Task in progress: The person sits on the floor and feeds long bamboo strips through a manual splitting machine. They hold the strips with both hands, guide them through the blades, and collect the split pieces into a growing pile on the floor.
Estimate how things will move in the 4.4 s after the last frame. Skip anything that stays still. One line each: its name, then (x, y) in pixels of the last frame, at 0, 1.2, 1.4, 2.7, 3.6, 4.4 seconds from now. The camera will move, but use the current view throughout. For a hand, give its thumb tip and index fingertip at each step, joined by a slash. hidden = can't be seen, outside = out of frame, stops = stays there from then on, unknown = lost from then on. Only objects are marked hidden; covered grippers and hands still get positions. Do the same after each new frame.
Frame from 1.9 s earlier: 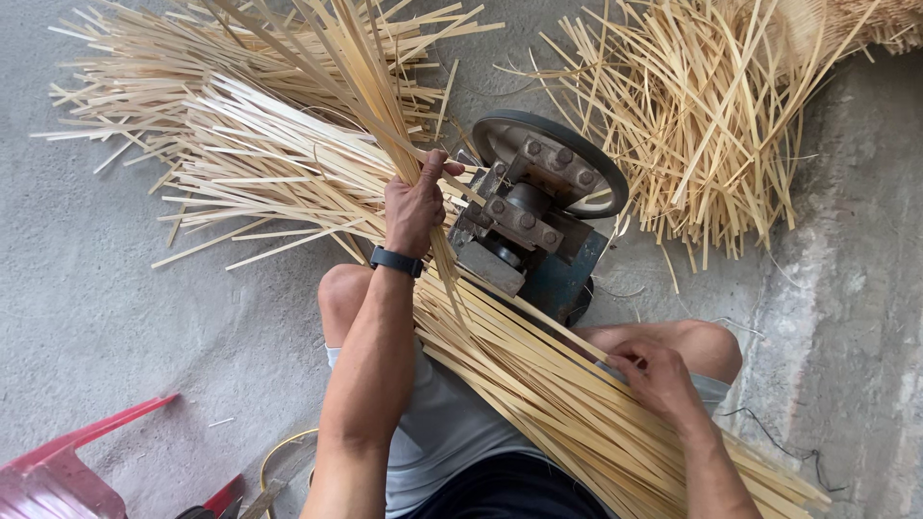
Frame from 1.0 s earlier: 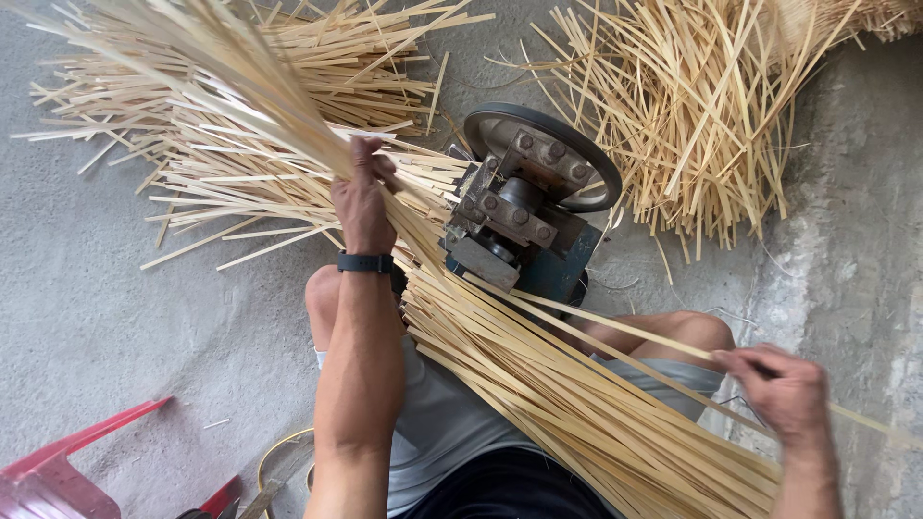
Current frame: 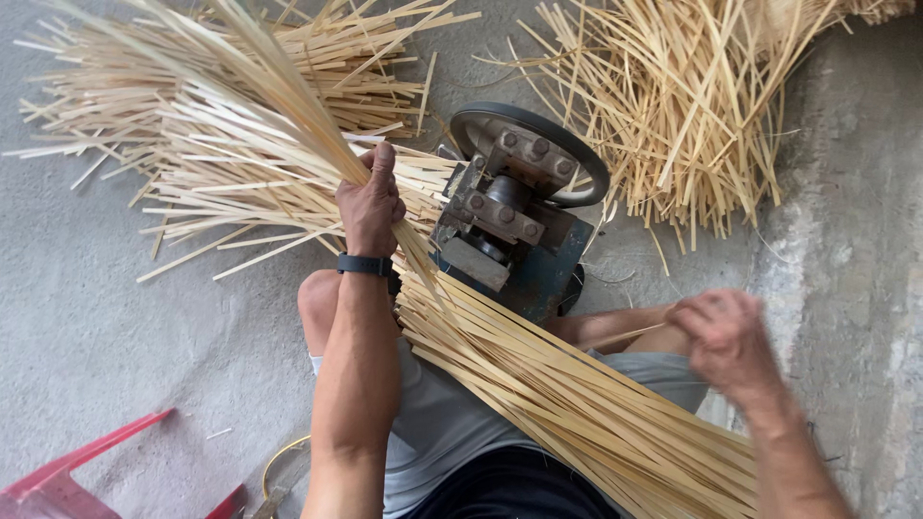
bunch of split bamboo strips: (310, 123) (318, 122) (313, 119) (331, 119) (278, 130) (337, 120)
single bamboo strip: hidden (702, 336) (717, 321) hidden hidden hidden
single bamboo strip: hidden hidden hidden (624, 360) (726, 329) hidden
left hand: (384, 147)/(390, 155) (388, 152)/(394, 163) (392, 153)/(396, 163) (398, 149)/(407, 154) (341, 156)/(350, 167) (399, 149)/(406, 151)
right hand: (683, 319)/(674, 322) (691, 340)/(696, 326) (716, 325)/(724, 317) (616, 362)/(616, 351) (733, 342)/(748, 339) (610, 359)/(614, 354)

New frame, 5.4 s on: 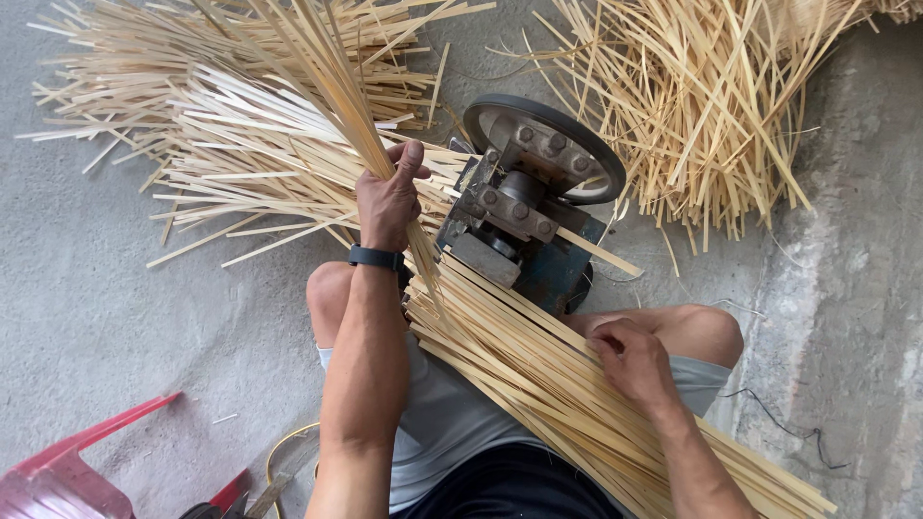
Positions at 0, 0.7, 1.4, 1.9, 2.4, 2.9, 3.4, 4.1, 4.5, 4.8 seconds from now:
bunch of split bamboo strips: (350, 112) (350, 111) (365, 106) (296, 116) (300, 122) (347, 109) (347, 110) (359, 109) stops
single bamboo strip: hidden (724, 315) (465, 184) hidden hidden hidden hidden hidden hidden hidden
single bamboo strip: hidden hidden hidden (706, 356) (710, 341) (659, 291) hidden hidden hidden hidden
single bamboo strip: hidden hidden hidden hidden (677, 384) (677, 384) (712, 359) (566, 234) hidden hidden
left hand: (413, 144)/(418, 147) (415, 144)/(418, 146) (420, 139)/(438, 145) (360, 133)/(384, 143) (361, 138)/(384, 144) (415, 144)/(419, 152) (414, 143)/(418, 152) (430, 146)/(431, 146) stops
right hand: (594, 338)/(593, 328) (742, 320)/(751, 319) (615, 343)/(620, 329) (692, 354)/(696, 349) (702, 346)/(703, 339) (629, 310)/(639, 290) (682, 352)/(685, 350) (591, 351)/(592, 342) (619, 353)/(623, 344) (616, 354)/(620, 343)

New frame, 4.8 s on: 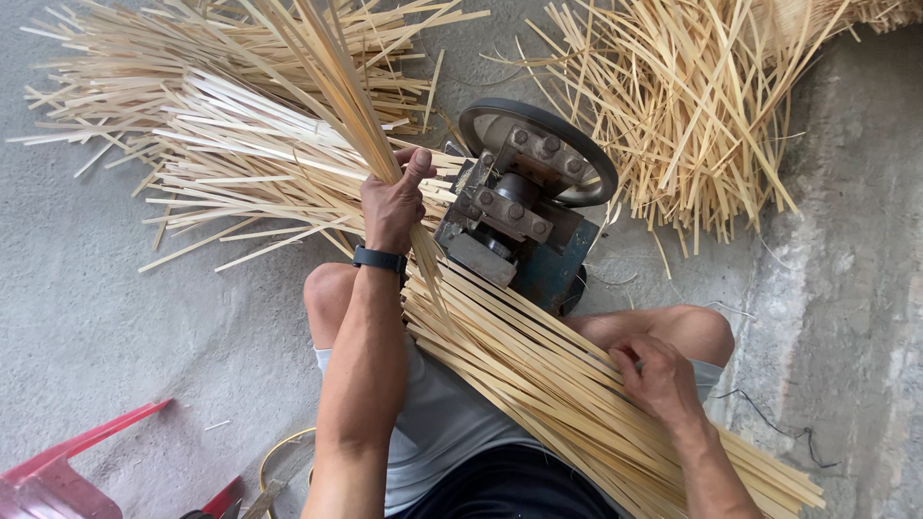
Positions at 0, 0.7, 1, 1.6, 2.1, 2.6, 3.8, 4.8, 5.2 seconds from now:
bunch of split bamboo strips: (356, 118) (358, 118) (362, 119) (360, 117) (366, 117) (365, 116) (345, 111) (425, 123) (192, 113)
single bamboo strip: hidden (733, 338) (662, 295) hidden hidden hidden hidden hidden hidden
single bamboo strip: hidden hidden hidden (721, 342) (601, 269) hidden hidden hidden hidden
single bamboo strip: hidden hidden hidden hidden hidden hidden hidden (668, 144) (746, 323)
left hand: (423, 151)/(423, 152) (423, 152)/(423, 154) (429, 151)/(427, 154) (426, 152)/(425, 153) (434, 153)/(428, 152) (431, 151)/(431, 153) (409, 143)/(422, 154) (481, 201)/(502, 196) (274, 129)/(304, 126)
right hand: (610, 355)/(614, 344) (730, 347)/(737, 334) (624, 307)/(638, 283) (722, 334)/(726, 337) (596, 316)/(605, 298) (596, 358)/(596, 353) (650, 301)/(654, 299) (697, 95)/(668, 91) (773, 334)/(780, 331)

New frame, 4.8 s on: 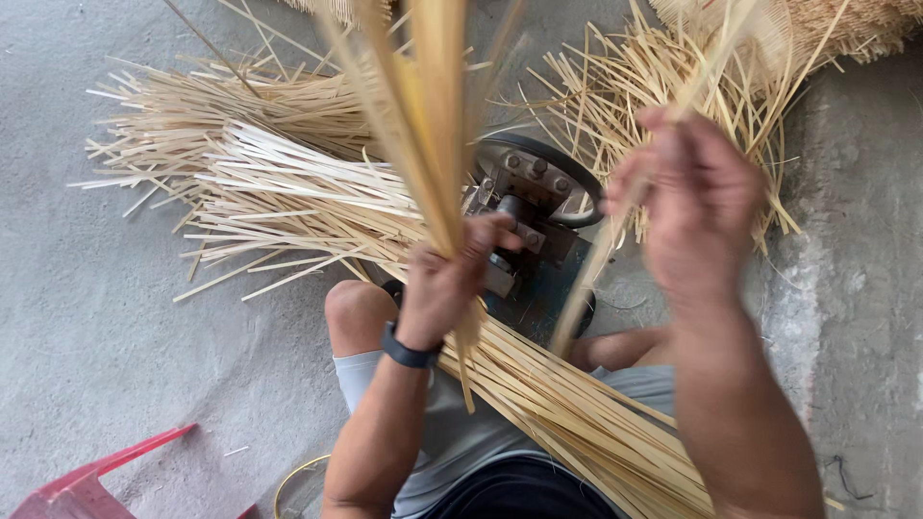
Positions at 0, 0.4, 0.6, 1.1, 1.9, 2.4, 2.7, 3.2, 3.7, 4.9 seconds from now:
bunch of split bamboo strips: (433, 166) (236, 162) (275, 169) (335, 168) (342, 166) (366, 165) (368, 159) (319, 165) (318, 167) (382, 163)
single bamboo strip: (642, 180) (750, 348) (747, 360) (558, 271) hidden hidden hidden hidden hidden hidden
single bamboo strip: hidden hidden hidden hidden (717, 368) (605, 298) (476, 222) hidden hidden hidden
single bamboo strip: hidden hidden hidden hidden hidden hidden hidden hidden (651, 386) (477, 225)
left hand: (483, 232)/(502, 227) (304, 173)/(329, 169) (340, 179)/(357, 182) (392, 185)/(400, 189) (405, 192)/(407, 197) (422, 193)/(426, 194) (427, 185)/(431, 182) (370, 178)/(388, 181) (376, 181)/(393, 184) (428, 184)/(442, 197)
right hand: (663, 139)/(638, 137) (777, 359)/(784, 356) (774, 376)/(784, 377) (648, 344)/(652, 337) (722, 363)/(723, 359) (654, 331)/(659, 317) (629, 368)/(645, 353) (623, 382)/(629, 372) (637, 382)/(643, 372) (639, 333)/(643, 316)

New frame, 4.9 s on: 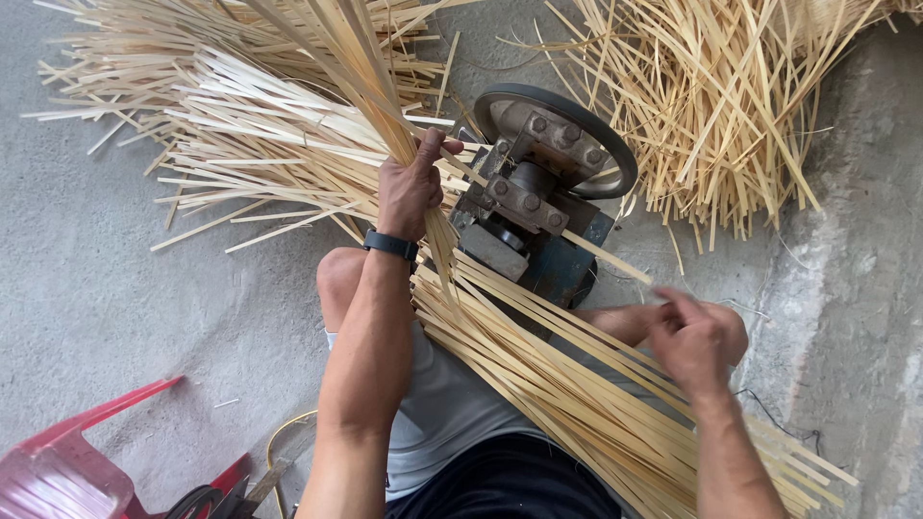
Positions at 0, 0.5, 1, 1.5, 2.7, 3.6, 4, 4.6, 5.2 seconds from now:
bunch of split bamboo strips: (378, 104) (314, 102) (302, 119) (305, 125) (322, 117) (265, 127) (341, 108) (305, 107) (276, 119)
single bamboo strip: (483, 182) (362, 122) hidden hidden hidden hidden hidden hidden hidden
single bamboo strip: hidden hidden hidden hidden (633, 350) (725, 323) (568, 235) hidden hidden
single bamboo strip: hidden hidden hidden hidden hidden hidden hidden (656, 357) (710, 312)
left hand: (430, 132)/(445, 147) (374, 122)/(394, 129) (361, 127)/(381, 127) (351, 129)/(375, 133) (391, 131)/(392, 131) (333, 123)/(338, 141) (406, 129)/(409, 130) (369, 118)/(387, 127) (347, 123)/(364, 139)
right hand: (648, 304)/(653, 286) (606, 358)/(608, 349) (709, 348)/(680, 333) (743, 311)/(748, 304) (595, 328)/(599, 318) (692, 302)/(701, 294) (642, 278)/(649, 271) (634, 349)/(634, 344) (672, 298)/(677, 285)

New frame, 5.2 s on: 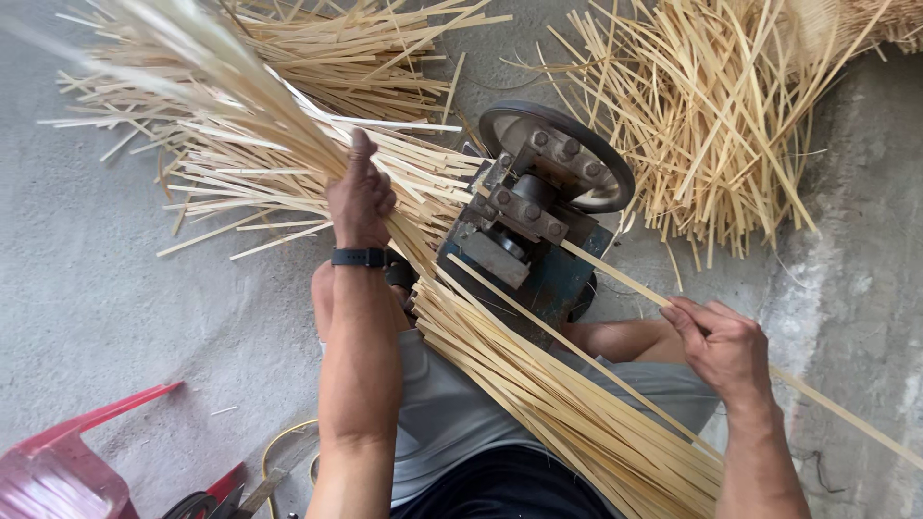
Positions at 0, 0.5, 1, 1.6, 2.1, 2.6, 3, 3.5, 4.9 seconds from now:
bunch of split bamboo strips: (288, 130) (354, 116) (278, 139) (294, 131) (302, 133) (304, 138) (312, 132) (308, 118) (347, 104)
bundle of unsplit bamboo strips: (577, 414) (577, 414) (577, 414) (577, 414) (612, 391) (632, 380) stops
single bamboo strip: (707, 326) (464, 176) hidden hidden hidden hidden hidden hidden hidden
single bamboo strip: (620, 378) (620, 378) (723, 352) (604, 260) hidden hidden hidden hidden hidden
single bamboo strip: hidden hidden hidden hidden hidden hidden hidden (723, 345) (564, 245)
left hand: (356, 135)/(372, 151) (420, 138)/(417, 133) (320, 135)/(347, 148) (359, 134)/(375, 152) (364, 136)/(376, 157) (362, 134)/(376, 157) (360, 134)/(377, 152) (380, 139)/(382, 159) (419, 140)/(427, 143)
right hand: (669, 311)/(674, 298) (611, 346)/(613, 332) (722, 356)/(726, 355) (585, 362)/(621, 308) (586, 404)/(572, 368) (609, 341)/(611, 333) (623, 352)/(631, 342) (674, 314)/(674, 317) (632, 291)/(639, 287)

